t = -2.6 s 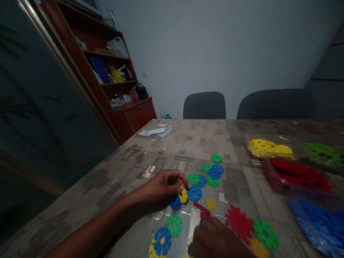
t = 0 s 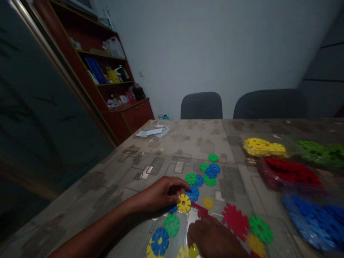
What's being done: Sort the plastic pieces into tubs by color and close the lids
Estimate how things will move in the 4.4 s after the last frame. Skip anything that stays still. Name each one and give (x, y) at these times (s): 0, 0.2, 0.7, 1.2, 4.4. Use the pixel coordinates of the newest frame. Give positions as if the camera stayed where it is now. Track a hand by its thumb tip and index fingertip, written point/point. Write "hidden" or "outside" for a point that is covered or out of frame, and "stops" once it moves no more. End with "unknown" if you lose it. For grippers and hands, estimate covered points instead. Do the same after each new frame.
yellow snowflake disc: (184, 204) (184, 202) (184, 204) (196, 207) hidden
yellow snowflake disc: (193, 250) (199, 246) (202, 228) (206, 208) hidden
left hand: (178, 203)/(191, 192) (178, 204)/(190, 195) (185, 203)/(190, 196) (195, 214)/(192, 206) (294, 186)/(308, 181)
right hand: (196, 245)/(194, 244) (197, 257)/(190, 244) (194, 244)/(192, 250) (201, 212)/(201, 212) (244, 240)/(234, 245)

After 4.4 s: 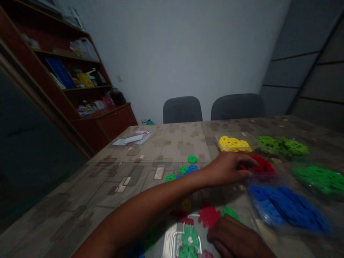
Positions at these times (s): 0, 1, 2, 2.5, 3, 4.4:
red toothed square piece: (209, 216) (243, 169) (240, 162) (245, 166) stops
left hand: (252, 176)/(261, 171) (159, 189)/(166, 191) (159, 188)/(166, 190) (158, 196)/(167, 190) unknown
right hand: (216, 236)/(208, 243) (243, 175)/(237, 164) (246, 160)/(237, 159) (194, 216)/(187, 215) (189, 221)/(185, 221) (230, 172)/(224, 172)

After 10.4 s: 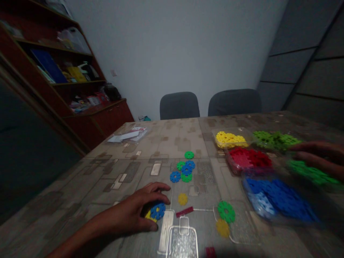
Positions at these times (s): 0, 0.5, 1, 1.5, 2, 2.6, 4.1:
red toothed bar: (184, 212) (184, 212) (183, 212) (187, 212) (186, 212) (201, 196) hidden
red toothed square piece: hidden hidden hidden hidden (192, 249) (207, 211) (240, 157)
left hand: (155, 232)/(168, 208) (155, 235)/(169, 209) (155, 233)/(169, 209) (157, 229)/(169, 209) (157, 229)/(169, 209) (157, 226)/(169, 209) (157, 223)/(169, 209)

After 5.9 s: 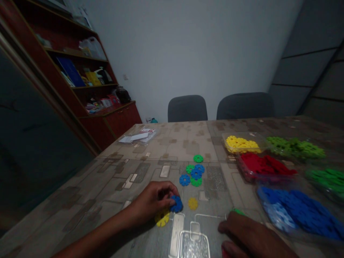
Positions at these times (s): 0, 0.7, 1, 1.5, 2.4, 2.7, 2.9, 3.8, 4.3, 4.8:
blue snowflake disc: (176, 204) (179, 180) (179, 180) (181, 181) (182, 185) (184, 189) (187, 190) (186, 193) (287, 186) hidden
blue snowflake disc: (185, 180) (185, 180) (185, 180) (185, 180) (184, 186) (185, 190) (187, 191) (186, 193) (287, 187) hidden
blue snowflake disc: (196, 173) (196, 173) (195, 173) (197, 176) (205, 190) (209, 196) (210, 197) (186, 191) (288, 183) hidden
left hand: (176, 202)/(177, 199) (178, 179)/(181, 173) (179, 183)/(183, 176) (181, 185)/(187, 175) (180, 188)/(184, 185) (181, 191)/(185, 184) (178, 185)/(183, 177) (176, 181)/(180, 177) (176, 180)/(180, 178) (175, 182)/(179, 181)
right hand: (228, 240)/(216, 231) (201, 179)/(196, 175) (197, 176)/(196, 170) (199, 179)/(198, 172) (204, 194)/(203, 186) (213, 197)/(210, 191) (216, 202)/(211, 193) (186, 191)/(185, 185) (296, 182)/(288, 182) (252, 235)/(244, 245)

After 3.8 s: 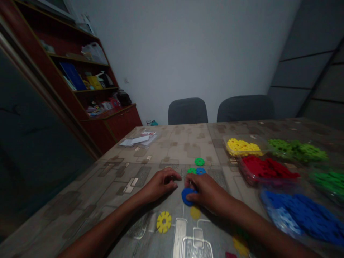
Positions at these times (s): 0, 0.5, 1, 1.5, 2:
blue snowflake disc: (188, 197) (292, 190) hidden hidden hidden
blue snowflake disc: (188, 198) (292, 192) hidden hidden hidden
blue snowflake disc: (189, 196) (292, 188) hidden hidden hidden
green snowflake disc: (243, 233) (243, 233) (243, 233) (246, 241) hidden
left hand: (178, 185)/(182, 181) (178, 184)/(182, 181) (177, 186)/(181, 185) (173, 191)/(176, 190) (173, 191)/(176, 189)
right hand: (188, 195)/(187, 189) (301, 186)/(292, 186) (257, 242)/(249, 253) (258, 254)/(241, 244) outside/(230, 238)

